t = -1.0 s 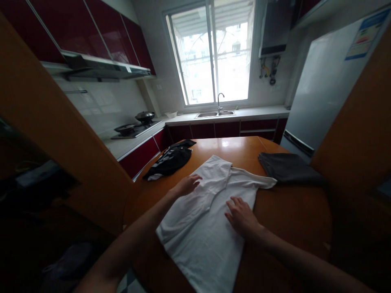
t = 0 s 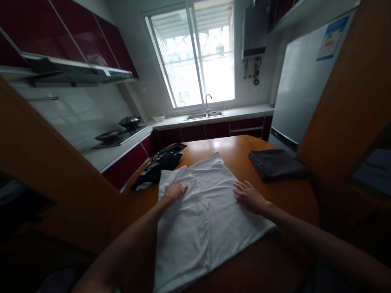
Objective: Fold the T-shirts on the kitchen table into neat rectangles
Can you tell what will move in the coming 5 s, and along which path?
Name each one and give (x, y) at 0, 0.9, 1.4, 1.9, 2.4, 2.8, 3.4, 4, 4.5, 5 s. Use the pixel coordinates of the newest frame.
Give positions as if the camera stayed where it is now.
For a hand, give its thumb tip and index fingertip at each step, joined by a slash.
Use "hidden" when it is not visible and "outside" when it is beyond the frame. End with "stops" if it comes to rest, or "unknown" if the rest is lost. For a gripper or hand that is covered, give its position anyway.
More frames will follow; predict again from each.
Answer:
white T-shirt: (206, 210) (206, 207) (210, 203) (216, 195) (211, 186) (210, 178) (211, 178) (210, 177) (212, 177) (211, 181)
left hand: (186, 186)/(181, 187) (213, 155)/(213, 153) (210, 153)/(211, 154) (194, 150)/(196, 146) (186, 158)/(188, 153) (183, 179)/(188, 173) (173, 170)/(173, 165) (169, 166)/(168, 161) (173, 178)/(174, 180) (149, 204)/(150, 206)
right hand: (237, 199)/(231, 192) (244, 202)/(249, 211) (265, 201)/(261, 196) (251, 156)/(250, 159) (231, 149)/(230, 148) (227, 195)/(225, 185) (238, 192)/(235, 183) (238, 192)/(234, 183) (244, 175)/(242, 175) (262, 206)/(261, 212)

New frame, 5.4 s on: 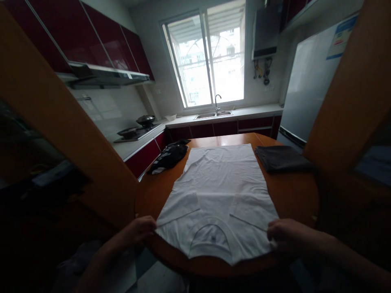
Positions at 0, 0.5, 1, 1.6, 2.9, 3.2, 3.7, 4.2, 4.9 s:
white T-shirt: (219, 195) (219, 196) (219, 190) (219, 189) (219, 181) (220, 185) (222, 184) (220, 184) (219, 189)
left hand: (155, 229)/(156, 229) (183, 169)/(184, 167) (196, 154)/(194, 152) (197, 151)/(195, 149) (198, 182)/(193, 184) (198, 194)/(196, 195) (199, 196)/(196, 195) (155, 185)/(155, 185) (194, 217)/(198, 202)
right hand: (275, 240)/(270, 242) (252, 169)/(249, 166) (244, 155)/(246, 152) (239, 146)/(244, 144) (232, 184)/(235, 184) (235, 191)/(237, 191) (278, 172)/(279, 176) (305, 183)/(306, 185) (248, 226)/(241, 206)

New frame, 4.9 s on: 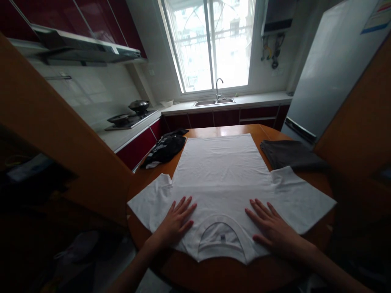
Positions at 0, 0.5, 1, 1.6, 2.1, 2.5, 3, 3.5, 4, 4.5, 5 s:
left hand: (193, 221)/(197, 205) (225, 198)/(227, 183) (217, 175)/(221, 170) (201, 169)/(207, 167) (201, 170)/(206, 168) (202, 170)/(207, 167) (224, 195)/(227, 183) (215, 215)/(218, 200) (199, 220)/(201, 207) (197, 221)/(200, 207) unknown
right hand: (254, 235)/(245, 211) (232, 200)/(232, 185) (237, 182)/(233, 180) (256, 157)/(250, 156) (262, 146)/(248, 144) (228, 165)/(224, 163) (237, 206)/(235, 190) (244, 217)/(241, 201) (246, 218)/(242, 203) stops

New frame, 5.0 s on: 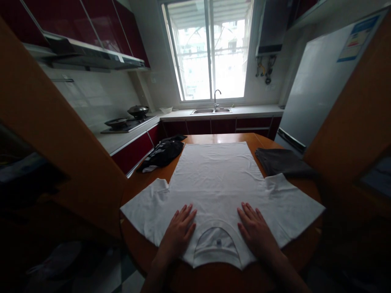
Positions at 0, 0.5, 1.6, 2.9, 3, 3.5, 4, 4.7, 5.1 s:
right hand: (240, 223)/(237, 209) (241, 224)/(237, 208) (254, 157)/(249, 155) (232, 137)/(225, 138) (222, 139)/(216, 141) (226, 134)/(221, 134) (244, 171)/(241, 161) (225, 196)/(223, 182) (220, 206)/(218, 190)

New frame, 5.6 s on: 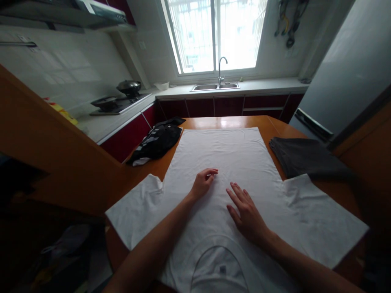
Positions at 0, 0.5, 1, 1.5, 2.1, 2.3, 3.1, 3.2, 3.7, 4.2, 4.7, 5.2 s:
left hand: (214, 175)/(219, 174) (214, 176)/(219, 173) (140, 183)/(132, 172) (113, 213)/(105, 211) (114, 213)/(108, 215) (110, 209)/(107, 208) (191, 218)/(193, 211) (175, 205)/(179, 200) (157, 221)/(163, 205) (164, 179)/(171, 178) (161, 178)/(168, 179) (167, 184)/(166, 180)

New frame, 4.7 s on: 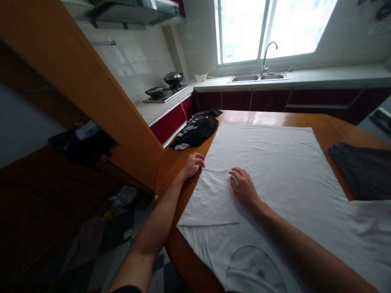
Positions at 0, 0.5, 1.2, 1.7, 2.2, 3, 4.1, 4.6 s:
white T-shirt: (263, 189) (264, 192) (271, 195) (271, 195) (271, 195) (274, 197) (270, 193) (270, 193)
left hand: (199, 164)/(205, 165) (205, 170)/(204, 166) (209, 176)/(207, 164) (204, 188)/(204, 174) (207, 202)/(209, 186) (232, 218)/(231, 222) (214, 182)/(212, 169) (218, 187)/(221, 173)
right hand: (232, 177)/(227, 173) (230, 180)/(227, 174) (225, 184)/(224, 171) (228, 184)/(224, 173) (229, 184)/(224, 174) (230, 180)/(226, 172) (227, 189)/(220, 178) (232, 184)/(227, 170)

